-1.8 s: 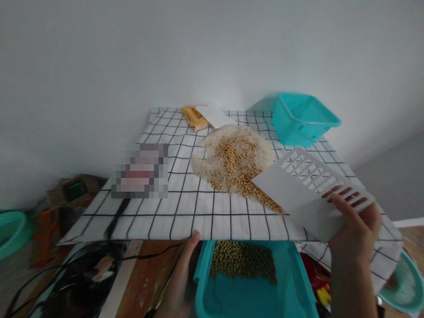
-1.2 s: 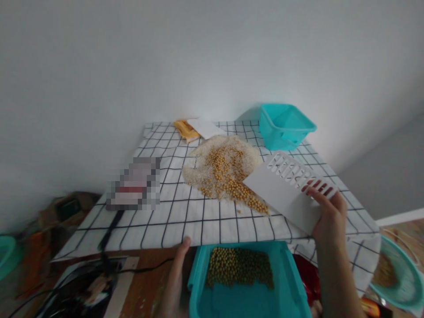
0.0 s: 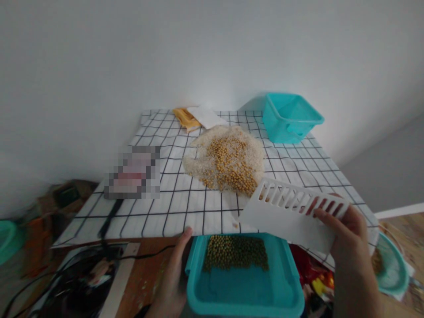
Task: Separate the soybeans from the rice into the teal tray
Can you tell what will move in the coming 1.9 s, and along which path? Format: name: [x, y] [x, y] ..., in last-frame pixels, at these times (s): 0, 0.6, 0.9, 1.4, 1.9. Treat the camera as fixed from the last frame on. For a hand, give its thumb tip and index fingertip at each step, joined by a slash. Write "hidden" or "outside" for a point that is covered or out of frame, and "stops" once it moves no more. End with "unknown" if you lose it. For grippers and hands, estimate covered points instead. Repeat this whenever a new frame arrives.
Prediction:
white slotted plastic scraper: [293, 213] [294, 204] [293, 201] [291, 200] [281, 215]
right hand: [313, 208]/[320, 204] [312, 202]/[315, 201] [310, 199]/[315, 198] [309, 200]/[314, 202] [299, 209]/[306, 205]

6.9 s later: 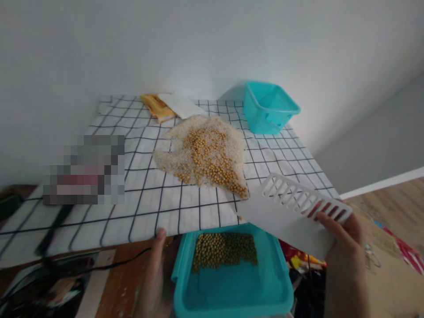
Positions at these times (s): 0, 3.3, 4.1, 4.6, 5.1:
white slotted plastic scraper: [294, 213] [258, 156] [264, 159] [260, 156] [258, 160]
left hand: [175, 228]/[182, 222] [175, 231]/[183, 223] [176, 234]/[177, 226] [176, 232]/[191, 227] [176, 238]/[189, 229]
right hand: [318, 210]/[320, 209] [272, 147]/[271, 144] [278, 148]/[275, 143] [276, 147]/[273, 142] [272, 149]/[271, 147]

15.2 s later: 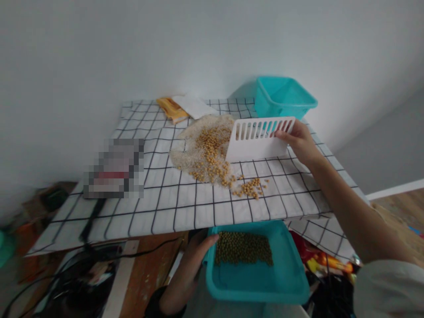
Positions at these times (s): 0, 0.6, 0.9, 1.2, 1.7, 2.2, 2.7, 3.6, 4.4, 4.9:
white slotted plastic scraper: [259, 139] [263, 138] [264, 137] [263, 138] [263, 138] [264, 138] [264, 138] [264, 138] [268, 148] [274, 150]
teal tray with soybeans: [254, 261] [265, 269] [266, 270] [266, 270] [265, 271] [265, 271] [265, 271] [264, 270] [254, 266] [253, 266]
left hand: [217, 235]/[225, 234] [222, 254]/[225, 248] [224, 251]/[226, 247] [223, 250]/[225, 246] [222, 250]/[223, 245] [222, 250]/[223, 243] [223, 249]/[224, 243] [222, 251]/[223, 249] [212, 243]/[214, 241] [211, 242]/[214, 231]
right hand: [275, 132]/[277, 130] [275, 134]/[277, 130] [276, 134]/[277, 131] [276, 134]/[277, 130] [275, 133]/[277, 130] [276, 134]/[277, 130] [276, 134]/[277, 130] [277, 134]/[280, 131] [281, 136]/[281, 132] [288, 138]/[286, 133]

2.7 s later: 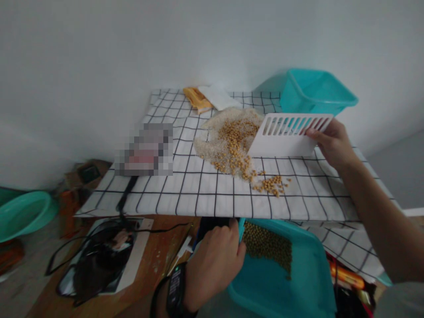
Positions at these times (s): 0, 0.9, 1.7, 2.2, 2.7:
white slotted plastic scraper: [290, 135] [290, 135] [293, 145] [300, 149] [294, 155]
teal tray with soybeans: [278, 268] [277, 267] [267, 261] stops
left hand: [237, 239]/[237, 234] [236, 241]/[236, 239] [227, 232]/[228, 230] [226, 231]/[227, 221] [225, 232]/[226, 220]
right hand: [305, 131]/[305, 128] [306, 132]/[308, 129] [312, 134]/[310, 130] [320, 137]/[315, 132] [314, 142]/[310, 138]

